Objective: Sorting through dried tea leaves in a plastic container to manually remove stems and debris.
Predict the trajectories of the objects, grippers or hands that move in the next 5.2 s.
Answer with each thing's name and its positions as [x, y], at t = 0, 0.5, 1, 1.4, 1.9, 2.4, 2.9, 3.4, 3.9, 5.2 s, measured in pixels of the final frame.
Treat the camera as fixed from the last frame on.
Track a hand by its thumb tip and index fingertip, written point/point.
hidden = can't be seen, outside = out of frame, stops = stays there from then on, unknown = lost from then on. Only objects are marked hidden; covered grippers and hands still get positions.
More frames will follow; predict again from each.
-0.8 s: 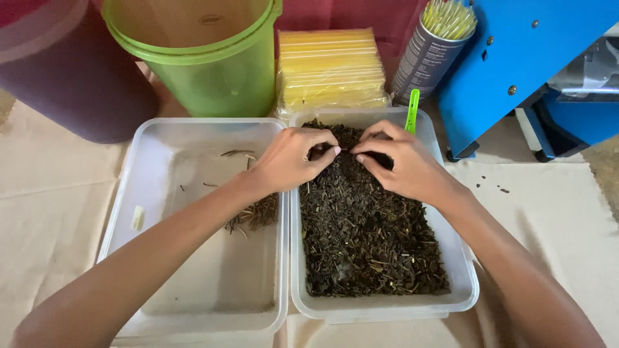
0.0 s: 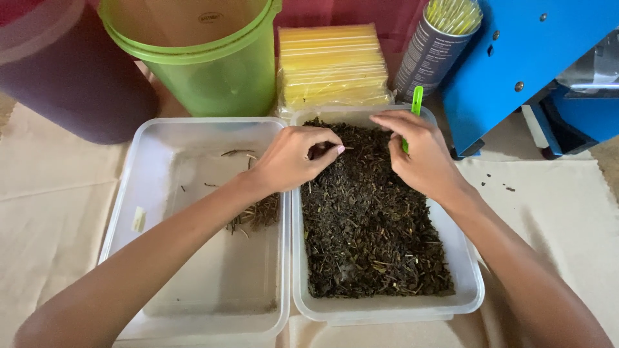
right hand: [395, 135]/[371, 119] [389, 164]/[375, 151] [378, 167]/[363, 150] [408, 235]/[411, 219] [377, 188]/[369, 182] [389, 271]/[367, 262] [355, 182]/[343, 176] [368, 236]/[364, 222] [355, 176]/[362, 174] [369, 171]/[345, 155]

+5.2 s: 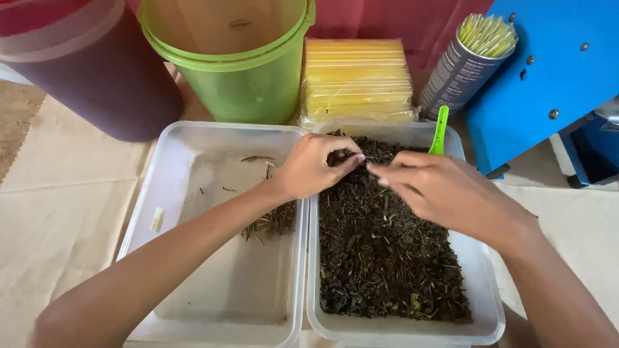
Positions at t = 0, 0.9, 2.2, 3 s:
right hand: [391, 188]/[367, 169] [377, 210]/[363, 185] [379, 195]/[376, 190] [394, 175]/[382, 158]

